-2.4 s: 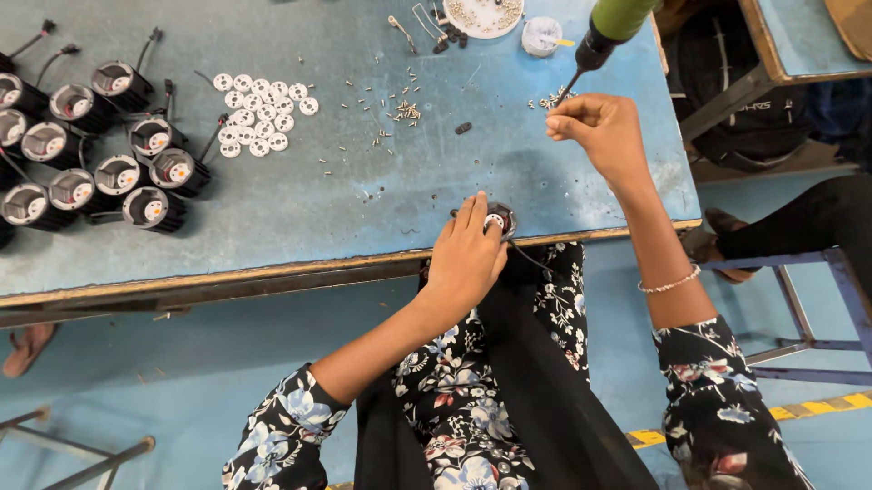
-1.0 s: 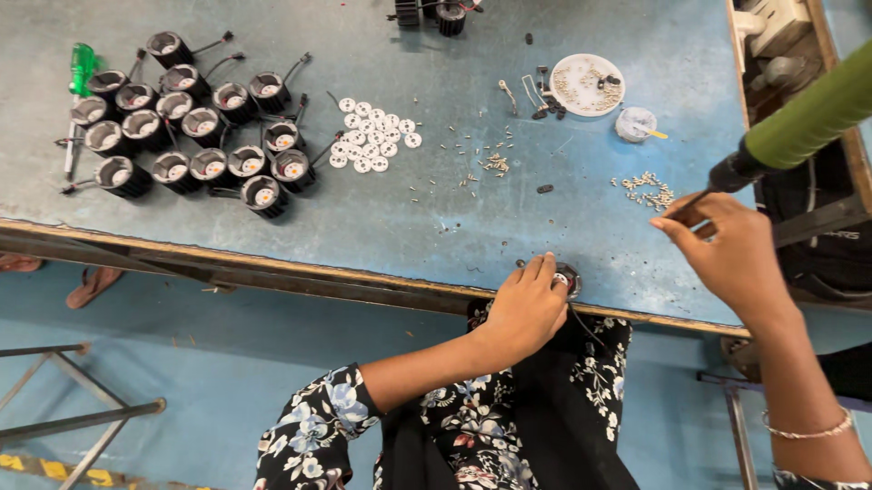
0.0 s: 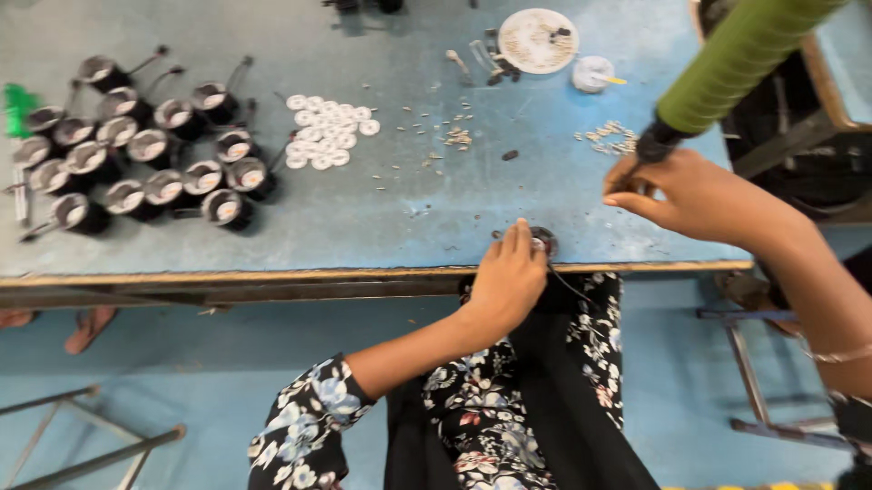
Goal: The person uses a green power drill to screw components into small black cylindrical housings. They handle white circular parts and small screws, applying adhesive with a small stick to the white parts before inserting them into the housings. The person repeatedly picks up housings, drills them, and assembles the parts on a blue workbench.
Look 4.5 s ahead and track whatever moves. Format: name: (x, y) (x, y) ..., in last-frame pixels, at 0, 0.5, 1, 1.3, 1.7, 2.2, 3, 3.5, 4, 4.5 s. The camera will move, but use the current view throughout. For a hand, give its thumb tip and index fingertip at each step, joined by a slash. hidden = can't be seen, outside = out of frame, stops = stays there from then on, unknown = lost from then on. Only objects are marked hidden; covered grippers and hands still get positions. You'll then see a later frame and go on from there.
green power drill: (729, 65) (659, 92) (657, 119) (656, 143) (652, 147) (646, 145) (673, 139) (847, 106) (815, 102) (798, 113)
black cylindrical housing with wire: (538, 245) (528, 248) (528, 243) (525, 238) (526, 242) (528, 240) (530, 238) (528, 221) stops
left hand: (531, 271)/(527, 248) (531, 271)/(522, 246) (530, 270)/(524, 239) (526, 260)/(520, 235) (533, 269)/(522, 238) (537, 267)/(524, 237) (539, 260)/(527, 234) (553, 190)/(546, 179) (590, 146)/(591, 137) (601, 113)/(594, 116)
right hand: (611, 205)/(614, 191) (691, 131)/(720, 92) unknown

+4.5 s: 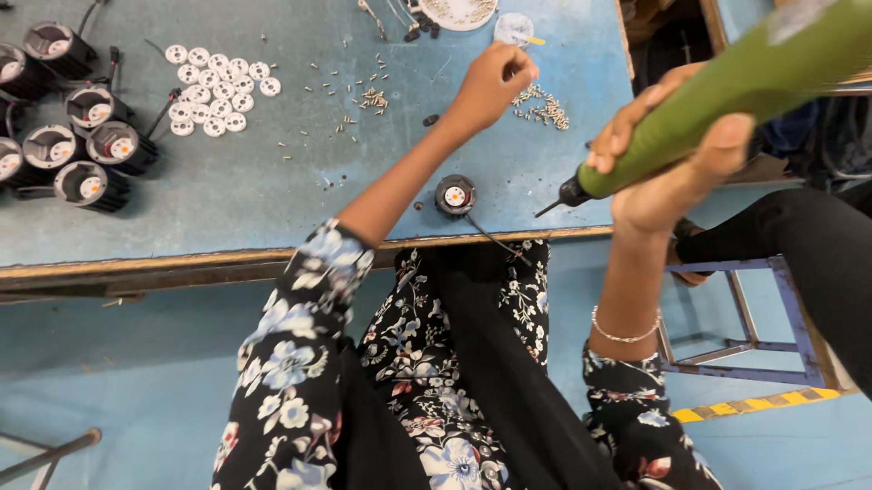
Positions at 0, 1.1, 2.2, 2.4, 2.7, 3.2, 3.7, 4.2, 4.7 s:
green power drill: (715, 95) (620, 103) (623, 110) (614, 112) (611, 111) (611, 107) (600, 101) (596, 102) (574, 96)
left hand: (530, 78)/(524, 81) (432, 177)/(440, 189) (467, 224)/(438, 178) (462, 223)/(451, 185) (461, 227)/(460, 200) stops
right hand: (756, 139)/(656, 110) (787, 176)/(628, 60) (710, 146)/(596, 103) (686, 141)/(585, 103) (677, 140)/(583, 104) (658, 138)/(573, 104) (628, 132)/(556, 104) (630, 133)/(556, 105) (597, 121)/(536, 101)

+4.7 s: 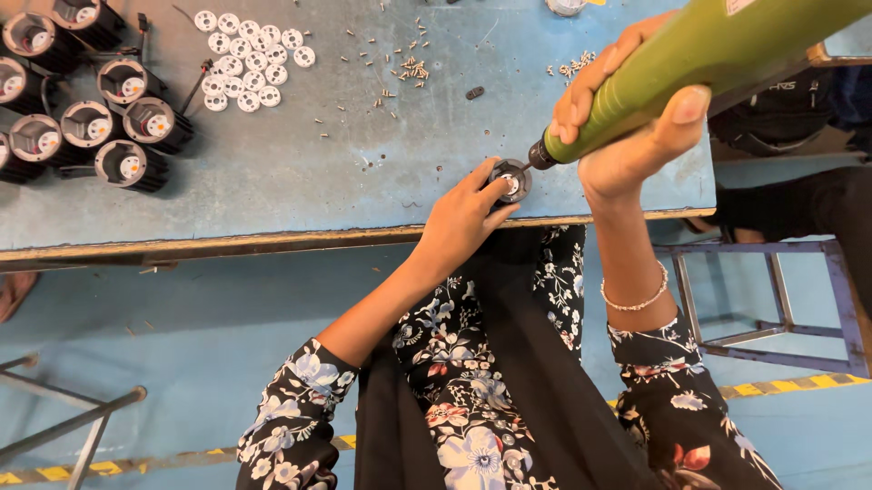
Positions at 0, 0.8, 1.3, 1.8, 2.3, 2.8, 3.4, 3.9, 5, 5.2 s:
green power drill: (674, 65) (660, 58) (650, 58) (647, 59) (628, 60) (622, 59) (665, 47) (712, 79) (676, 97) (669, 99)
left hand: (514, 207)/(505, 183) (514, 208)/(504, 184) (514, 207)/(504, 185) (514, 206)/(504, 186) (516, 206)/(506, 184) (517, 207)/(505, 188) (522, 212)/(506, 162) (523, 225)/(513, 143) (514, 226)/(508, 150) (515, 224)/(506, 149)
right hand: (707, 96)/(619, 71) (706, 83)/(614, 66) (702, 81)/(609, 63) (714, 79)/(611, 60) (685, 66)/(594, 57) (687, 63)/(591, 61) (790, 44)/(647, 42) (800, 112)/(660, 82) (706, 132)/(628, 106) (693, 128)/(618, 104)

